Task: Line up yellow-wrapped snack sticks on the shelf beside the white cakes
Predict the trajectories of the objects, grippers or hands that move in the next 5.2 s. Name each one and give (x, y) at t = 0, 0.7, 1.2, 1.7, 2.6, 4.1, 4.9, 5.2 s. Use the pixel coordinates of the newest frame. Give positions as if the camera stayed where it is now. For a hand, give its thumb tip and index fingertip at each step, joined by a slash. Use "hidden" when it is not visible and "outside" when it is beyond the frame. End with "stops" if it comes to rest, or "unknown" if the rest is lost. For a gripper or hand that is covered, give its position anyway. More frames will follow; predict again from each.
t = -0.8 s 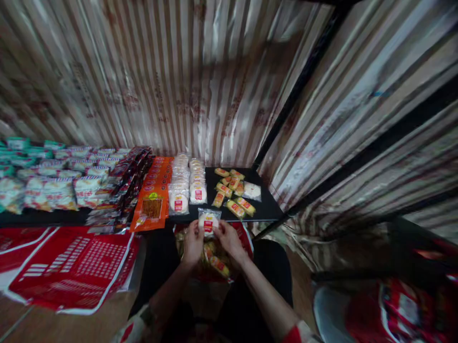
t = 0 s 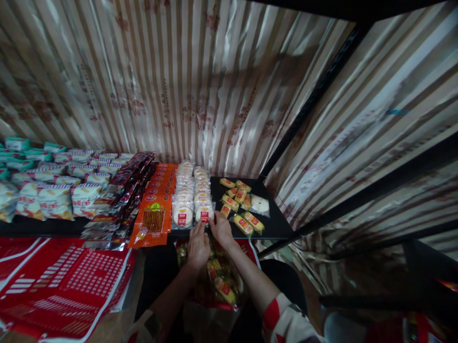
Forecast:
round white cake in clear wrapper: hidden hidden hidden hidden (228, 269) (211, 232) (206, 218) (205, 214)
left hand: (204, 235)/(206, 223) (204, 239)/(204, 224) (206, 246)/(210, 231) (233, 289)/(236, 282) (224, 276)/(219, 261) (206, 251)/(211, 236) (205, 236)/(209, 224) (207, 230)/(209, 219)
right hand: (211, 219)/(211, 214) (212, 227)/(213, 213) (238, 249)/(231, 244) (238, 292)/(237, 269) (237, 269)/(231, 257) (219, 235)/(220, 233) (215, 224)/(214, 216) (216, 218)/(213, 211)

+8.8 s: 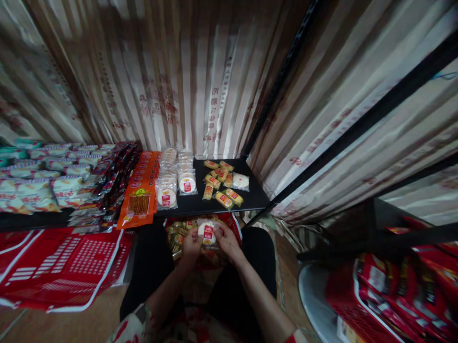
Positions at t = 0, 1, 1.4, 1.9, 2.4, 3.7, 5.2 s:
round white cake in clear wrapper: (208, 232) (191, 225) (190, 217) (189, 198) (189, 192) stops
left hand: (202, 236)/(201, 232) (181, 222)/(182, 208) (181, 229)/(184, 218) (185, 212)/(186, 202) (191, 208)/(190, 198) (203, 267)/(209, 257) (191, 249)/(188, 238)
right hand: (215, 228)/(210, 225) (197, 223)/(194, 214) (197, 217)/(196, 213) (197, 198)/(198, 197) (196, 192)/(196, 193) (211, 252)/(209, 244) (217, 233)/(211, 225)

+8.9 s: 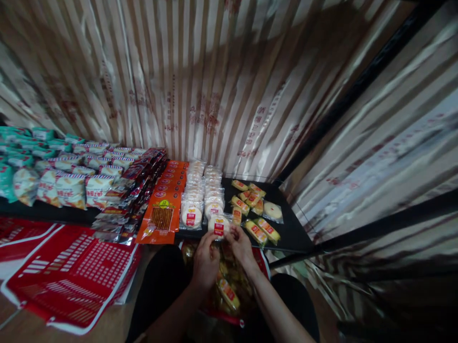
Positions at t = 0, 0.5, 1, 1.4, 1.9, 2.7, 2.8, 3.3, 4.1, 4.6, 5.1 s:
round white cake in clear wrapper: (219, 227) (217, 220) (215, 217) (216, 218) (216, 218) (216, 218) (216, 218) (216, 218) hidden hidden hidden
round white cake in clear wrapper: (273, 212) (273, 212) (273, 212) (273, 212) (275, 211) (249, 242) (240, 244) (221, 231) (216, 222) stops
left hand: (214, 251)/(220, 238) (215, 246)/(220, 232) (216, 242)/(220, 227) (219, 246)/(223, 231) (219, 246)/(223, 237) (241, 253)/(232, 238) (235, 250)/(229, 243) (210, 245)/(209, 234) (211, 245)/(214, 228) (212, 248)/(217, 231) (216, 251)/(220, 235)
right hand: (225, 231)/(227, 228) (224, 224)/(224, 220) (222, 222)/(224, 218) (263, 220)/(262, 217) (280, 220)/(276, 218) (263, 233)/(260, 237) (253, 235)/(250, 236) (227, 232)/(225, 230) (220, 228)/(225, 214) (231, 242)/(230, 229) (238, 271)/(230, 264)

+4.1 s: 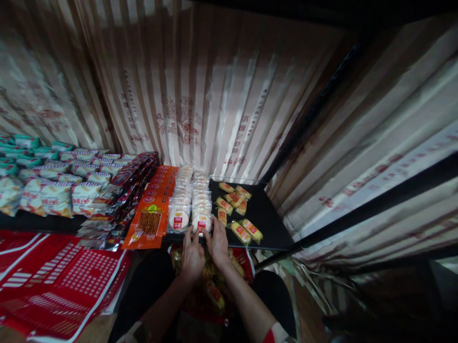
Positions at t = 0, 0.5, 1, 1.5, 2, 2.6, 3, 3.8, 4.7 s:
left hand: (197, 246)/(200, 229) (197, 249)/(203, 233) (201, 252)/(205, 236) (208, 252)/(211, 237) (182, 228)/(184, 214) (180, 219)/(176, 206) (180, 218)/(175, 203) (181, 224)/(177, 208) (182, 212)/(178, 201)
right hand: (206, 229)/(211, 216) (215, 242)/(215, 230) (221, 270)/(214, 264) (222, 276)/(215, 270) (215, 239)/(212, 232) (203, 216)/(210, 206) stops

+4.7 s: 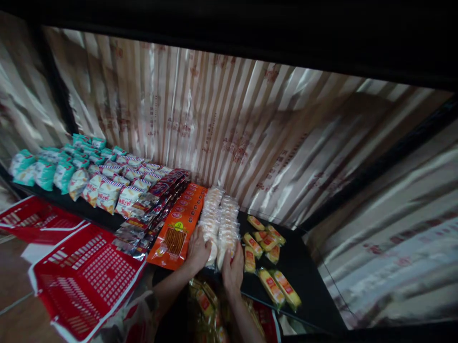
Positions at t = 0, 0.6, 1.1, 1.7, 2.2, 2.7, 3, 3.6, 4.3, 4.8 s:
left hand: (208, 241)/(205, 227) (208, 228)/(206, 218) (205, 191)/(207, 190) (210, 194)/(211, 194) (209, 190)/(210, 188) stops
right hand: (229, 252)/(238, 243) (237, 242)/(240, 235) (235, 196)/(233, 194) (222, 192)/(220, 192) (220, 191)/(220, 191) (223, 190)/(224, 190) (223, 192)/(222, 193) (225, 191)/(225, 191) (225, 193)/(223, 192) (223, 197)/(222, 199)

